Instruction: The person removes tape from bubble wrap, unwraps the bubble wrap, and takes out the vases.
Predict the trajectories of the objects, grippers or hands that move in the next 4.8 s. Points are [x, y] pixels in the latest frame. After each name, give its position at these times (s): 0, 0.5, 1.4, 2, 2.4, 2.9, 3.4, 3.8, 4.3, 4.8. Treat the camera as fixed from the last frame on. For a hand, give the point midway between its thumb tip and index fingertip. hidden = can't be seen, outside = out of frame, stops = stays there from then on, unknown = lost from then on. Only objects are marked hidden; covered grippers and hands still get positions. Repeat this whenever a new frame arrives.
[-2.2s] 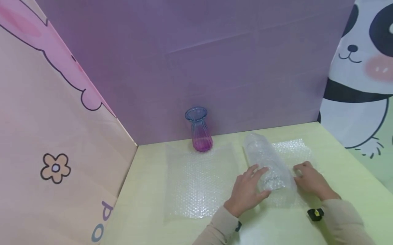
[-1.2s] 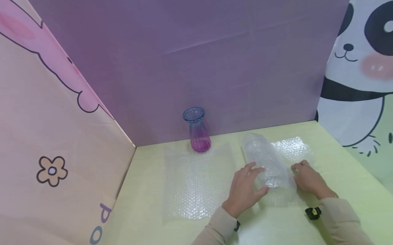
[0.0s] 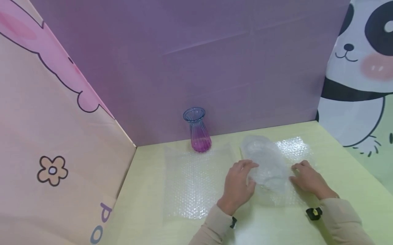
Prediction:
bubble wrap sheet: [270, 169] [267, 168] [264, 168] [264, 168] [263, 168] [261, 169] [262, 169] [261, 168] [256, 168] [253, 168]
left hand: [255, 171] [248, 165] [243, 162] [243, 161] [241, 161] [242, 161] [240, 160] [237, 158] [232, 156] [225, 152]

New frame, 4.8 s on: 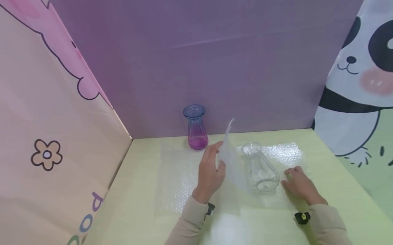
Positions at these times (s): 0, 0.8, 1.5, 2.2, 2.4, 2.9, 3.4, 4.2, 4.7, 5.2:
bubble wrap sheet: [249, 168] [247, 168] [247, 169] [245, 169] [245, 169] [243, 171] stops
left hand: [223, 151] [218, 151] [212, 148] [204, 147] [202, 149] [198, 155] [194, 157] [191, 166] [191, 171] [193, 176]

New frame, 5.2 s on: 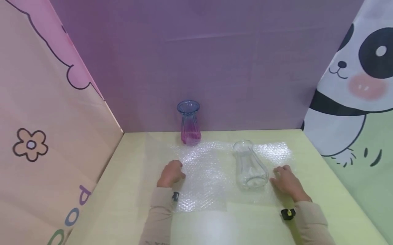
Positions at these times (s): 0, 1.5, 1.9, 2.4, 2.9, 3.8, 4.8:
left hand: [184, 172] [208, 171] stops

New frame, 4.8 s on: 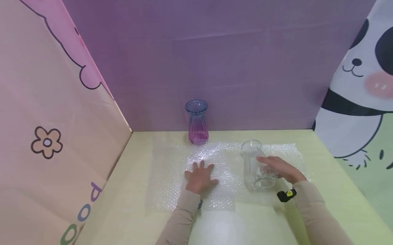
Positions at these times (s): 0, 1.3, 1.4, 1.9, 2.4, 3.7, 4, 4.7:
clear glass vase: [259, 167] [261, 164] [261, 162] [262, 152] [264, 147] [267, 140] [269, 137] [268, 132]
right hand: [261, 159] [265, 157] [266, 155] [268, 151] [267, 146] [270, 138] [271, 136] [270, 134]

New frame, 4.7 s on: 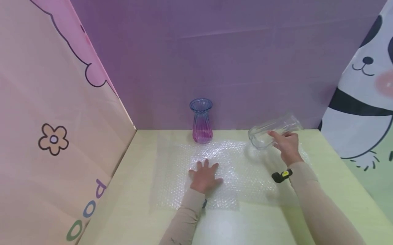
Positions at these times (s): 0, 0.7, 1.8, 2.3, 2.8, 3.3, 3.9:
clear glass vase: [273, 132] [271, 129] [270, 130] [268, 130] [263, 129] [259, 128] [258, 128]
right hand: [276, 133] [273, 128] [271, 130] [269, 128] [266, 129] [261, 128] [260, 128]

